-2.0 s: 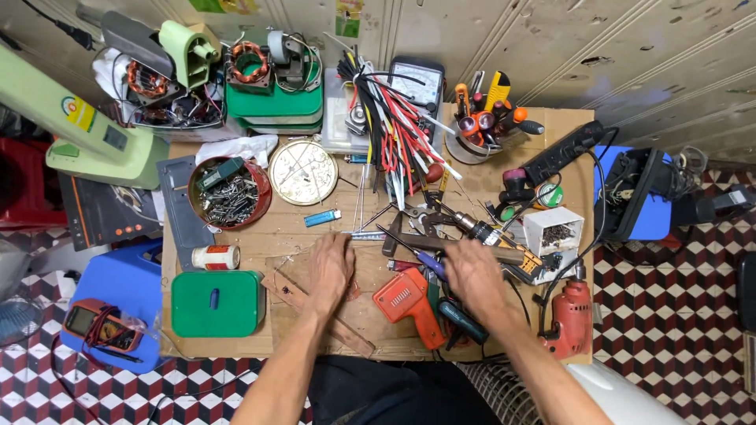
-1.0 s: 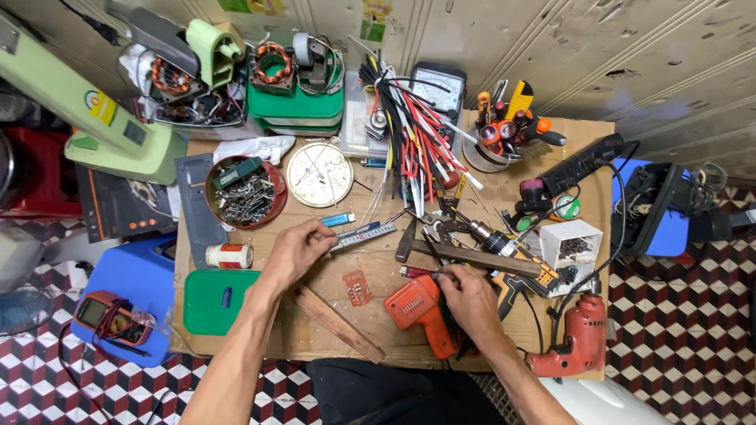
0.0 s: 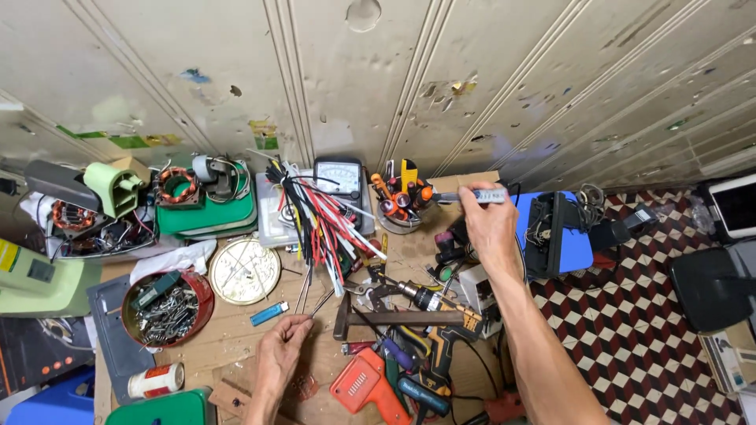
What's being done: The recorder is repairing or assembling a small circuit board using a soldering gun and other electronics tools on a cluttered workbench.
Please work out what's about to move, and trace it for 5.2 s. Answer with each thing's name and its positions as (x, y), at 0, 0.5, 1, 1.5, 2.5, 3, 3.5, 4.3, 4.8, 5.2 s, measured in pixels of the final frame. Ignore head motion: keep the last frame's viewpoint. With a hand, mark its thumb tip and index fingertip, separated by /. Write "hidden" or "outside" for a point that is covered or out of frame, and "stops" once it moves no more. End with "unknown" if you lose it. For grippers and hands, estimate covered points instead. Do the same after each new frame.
white marker pen: (472, 196) (438, 187) (438, 193) (438, 198) hidden hidden hidden hidden hidden hidden
screwdriver with large red handle: hidden hidden hidden hidden hidden (360, 336) (493, 190) (442, 193) (454, 209) (454, 209)
thin dark metal file: (321, 302) (321, 302) (321, 302) (321, 302) (313, 307) (304, 380) hidden hidden hidden hidden
left hand: (307, 326)/(308, 320) (294, 324)/(294, 319) (293, 325)/(296, 321) (321, 311)/(318, 299) (299, 333)/(301, 322) (290, 391)/(288, 381) (368, 353)/(352, 319) (335, 303)/(336, 293) (347, 281)/(342, 268) (343, 282)/(325, 270)
right hand: (465, 190)/(467, 191) (430, 192)/(430, 187) (433, 195)/(434, 190) (438, 209)/(440, 198) (402, 303)/(398, 298) (371, 341)/(368, 312) (477, 183)/(488, 174) (437, 183)/(441, 170) (452, 230)/(475, 203) (434, 330)/(447, 305)

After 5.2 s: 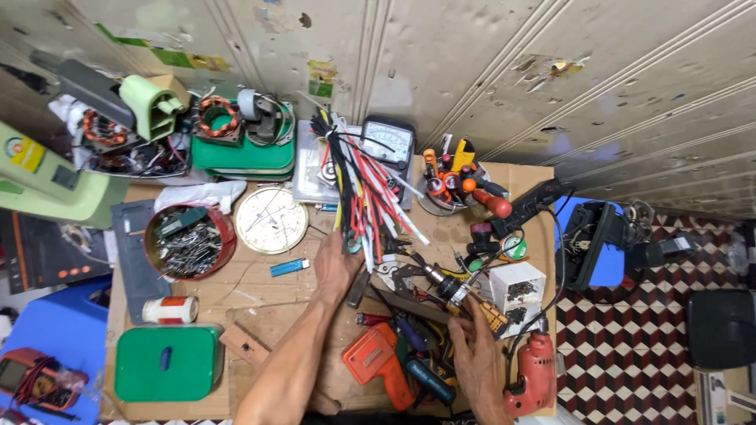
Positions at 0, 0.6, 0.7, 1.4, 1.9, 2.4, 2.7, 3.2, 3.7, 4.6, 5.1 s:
blue and green solder spool: (352, 244) (299, 328) (300, 351) (253, 407) (230, 407) outside (197, 415) outside (245, 383) (250, 405) (199, 358)
left hand: (364, 250)/(348, 234) (310, 351)/(279, 306) (305, 379)/(279, 326) outside/(245, 374) (206, 424)/(238, 371) outside/(213, 399) outside/(209, 377) outside/(233, 373) (218, 398)/(244, 359) (203, 418)/(244, 392) (169, 375)/(197, 334)
right hand: (454, 322)/(472, 299) (338, 333)/(339, 313) (324, 329)/(314, 326) (312, 340)/(298, 324) (278, 372)/(275, 353) (316, 330)/(311, 326) (352, 318)/(348, 307) (225, 410)/(224, 377) (269, 385)/(267, 374) (279, 372)/(280, 360) (276, 379)/(276, 376)

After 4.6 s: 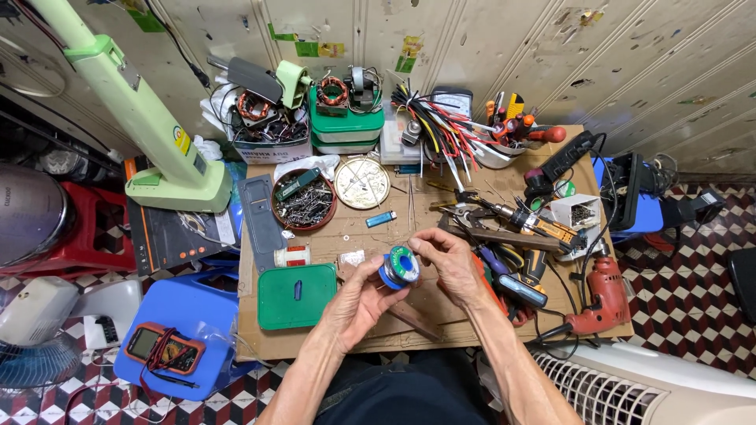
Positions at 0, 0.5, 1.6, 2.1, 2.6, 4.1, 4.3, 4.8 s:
blue and green solder spool: (399, 267) (358, 232) (393, 249) (394, 274) (392, 289) (417, 251) (406, 231) (422, 192)
left hand: (379, 259)/(395, 256) (346, 236)/(349, 223) (376, 244)/(390, 242) (383, 280)/(386, 255) (378, 287)/(388, 273) (423, 272)/(407, 240) (413, 254)/(393, 219) (395, 240)/(388, 232)
right hand: (415, 244)/(411, 242) (411, 255)/(408, 257) (402, 250)/(397, 249) (412, 227)/(409, 229) (414, 247)/(409, 245) (408, 264)/(407, 264) (398, 245)/(402, 238) (423, 201)/(424, 192)

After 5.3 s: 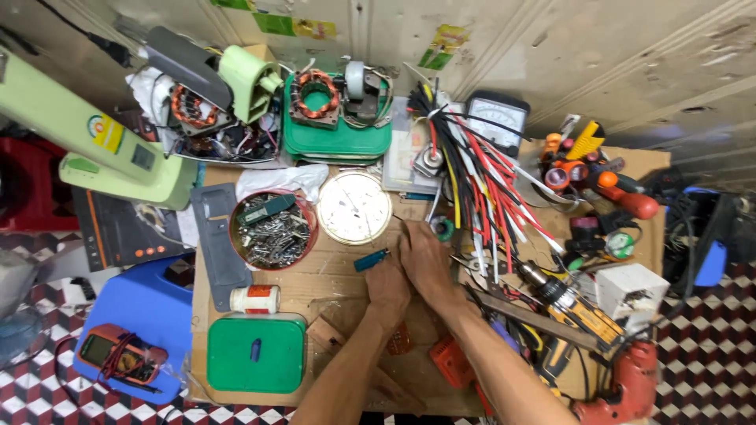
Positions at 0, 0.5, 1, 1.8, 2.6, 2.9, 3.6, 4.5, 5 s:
small green and orange circuit board: (399, 340) (399, 340) (399, 340) (399, 340) (399, 340) (399, 340) (395, 336) (359, 377) (340, 342)
orange soldering gun: (451, 360) (451, 360) (451, 360) (451, 360) (451, 360) (451, 360) (451, 360) (452, 348) (471, 386)
long metal tweezers: (391, 259) (368, 268) (353, 284) hidden hidden hidden hidden hidden hidden
left hand: (399, 274)/(393, 255) (350, 288)/(351, 288) (343, 291)/(343, 285) (407, 326)/(410, 326) (353, 373)/(332, 365) (371, 359)/(336, 358) (412, 359)/(383, 329) (332, 402)/(366, 371) (329, 351)/(342, 341)
right hand: (404, 235)/(404, 226) (384, 227)/(382, 220) (366, 261)/(364, 252) (633, 205)/(620, 202) (600, 187)/(603, 180) (576, 227)/(603, 196) (498, 391)/(497, 364) (474, 394)/(493, 354) outside/(505, 402)

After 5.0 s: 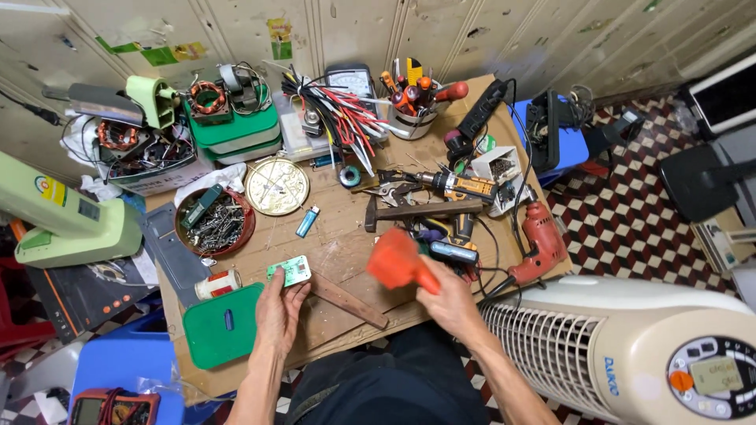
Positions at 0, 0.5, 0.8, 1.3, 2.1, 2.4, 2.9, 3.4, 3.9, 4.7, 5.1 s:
small green and orange circuit board: (289, 272) (323, 263) (331, 259) (334, 250) (333, 252) (341, 257) (351, 266) (363, 265) (360, 268) (367, 265) (365, 261)
orange soldering gun: (397, 260) (508, 264) (434, 282) (420, 287) (422, 290) (424, 280) (419, 241) (430, 241) (425, 245) (422, 252) (412, 261)
left hand: (277, 270)/(288, 266) (312, 263)/(318, 260) (319, 265)/(321, 255) (321, 264)/(323, 248) (319, 265)/(324, 251) (324, 271)/(326, 259) (332, 282)/(340, 271) (341, 286)/(336, 254) (358, 279)/(342, 255) (361, 276)/(355, 257) (351, 257)/(353, 252)
right hand: (420, 294)/(422, 256) (460, 281)/(458, 277) (396, 306)/(399, 299) (386, 311)/(389, 309) (387, 312)/(391, 308) (388, 298)/(389, 290) (373, 261)/(376, 258) (384, 262)/(387, 256) (377, 265)/(386, 251) (378, 273)/(385, 264) (370, 280)/(380, 268)

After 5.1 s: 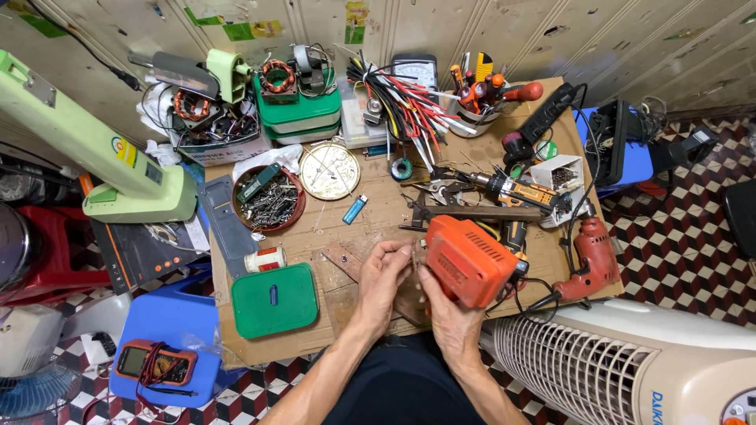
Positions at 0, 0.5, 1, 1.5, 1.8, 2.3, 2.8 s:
small green and orange circuit board: (417, 255) (386, 256) (383, 258) (384, 259) (330, 254) (327, 276) (345, 262)
orange soldering gun: (469, 261) (493, 294) (473, 307) (470, 306) (463, 290) (410, 260) (414, 257)
left hand: (406, 250)/(407, 245) (369, 248)/(390, 241) (369, 249)/(387, 240) (369, 251)/(387, 240) (320, 250)/(335, 238) (304, 266)/(316, 259) (337, 257)/(343, 250)
right hand: (425, 275)/(435, 264) (450, 309)/(447, 298) (436, 326)/(438, 315) (435, 325)/(437, 316) (456, 305)/(491, 272) (437, 271)/(429, 236) (421, 262)/(427, 233)

